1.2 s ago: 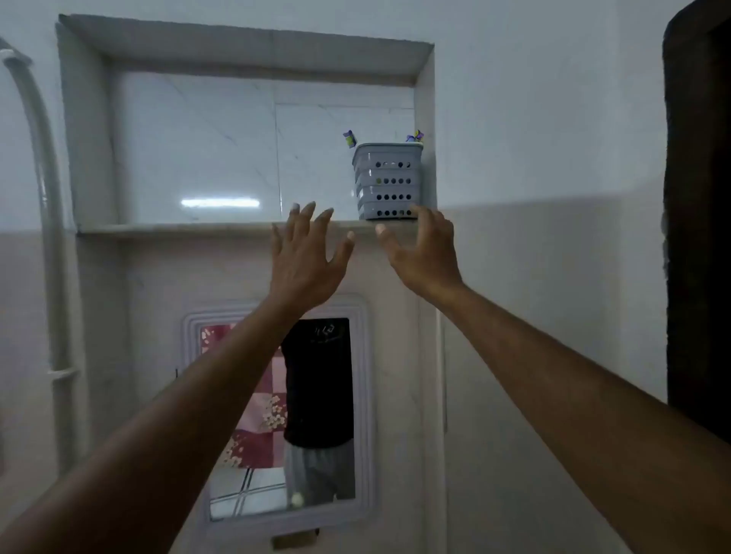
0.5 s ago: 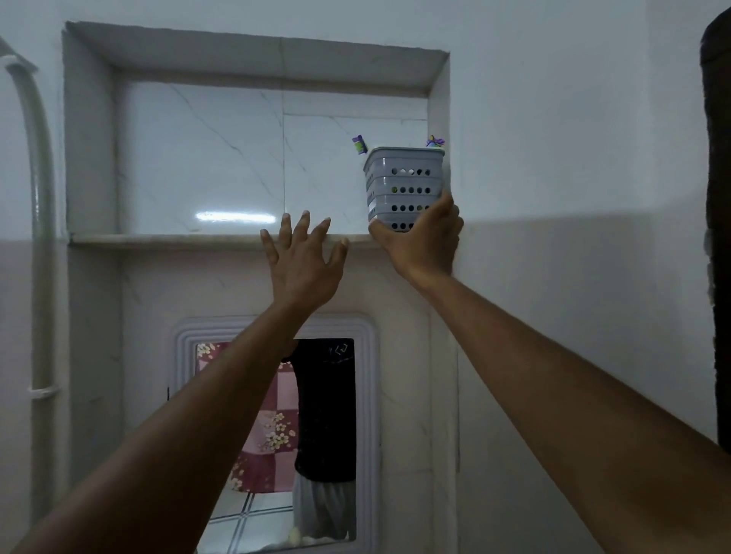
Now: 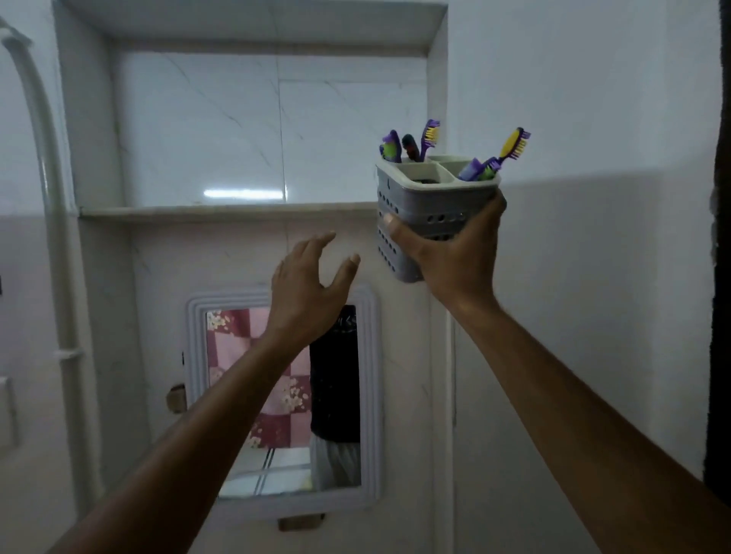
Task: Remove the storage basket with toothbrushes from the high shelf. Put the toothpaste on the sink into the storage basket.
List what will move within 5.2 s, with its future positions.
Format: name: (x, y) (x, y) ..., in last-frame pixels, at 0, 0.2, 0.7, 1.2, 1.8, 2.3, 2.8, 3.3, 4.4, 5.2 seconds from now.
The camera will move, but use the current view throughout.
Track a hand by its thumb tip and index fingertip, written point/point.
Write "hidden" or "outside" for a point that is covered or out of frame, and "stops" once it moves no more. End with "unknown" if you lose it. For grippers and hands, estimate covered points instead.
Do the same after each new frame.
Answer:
gray perforated toothbrush basket: (437, 217) (436, 343) outside outside outside outside outside outside outside outside
left hand: (353, 256)/(332, 232) (346, 366)/(332, 338) outside outside outside outside outside outside outside outside
right hand: (387, 216)/(474, 179) (393, 346)/(465, 308) outside outside outside outside outside outside outside outside

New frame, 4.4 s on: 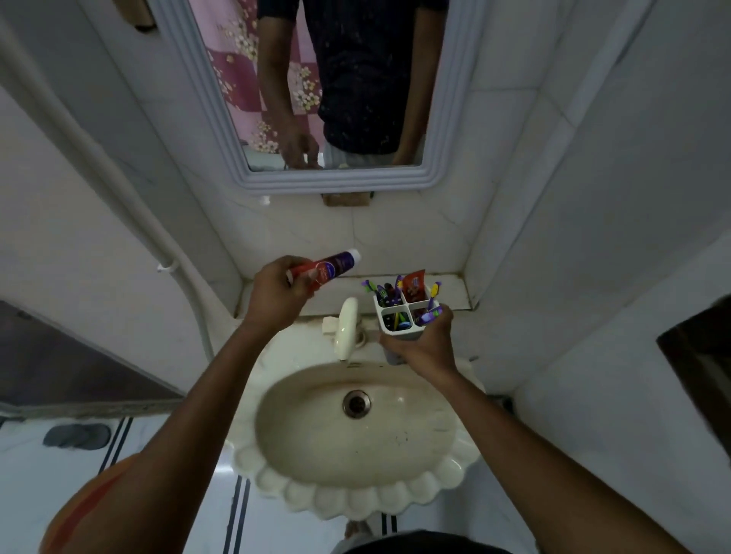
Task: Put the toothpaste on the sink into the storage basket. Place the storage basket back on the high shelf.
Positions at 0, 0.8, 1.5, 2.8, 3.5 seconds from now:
gray perforated toothbrush basket: (407, 321) (413, 324) (441, 274) hidden hidden
red toothpaste tube: (413, 288) (410, 287) (441, 218) hidden hidden
red and purple toothpaste tube with white cap: (327, 268) (397, 319) (426, 250) hidden hidden
left hand: (313, 271)/(308, 266) (387, 291)/(393, 290) (376, 254)/(357, 231) unknown
right hand: (379, 341)/(426, 312) (381, 339)/(431, 310) (411, 273)/(465, 250) unknown

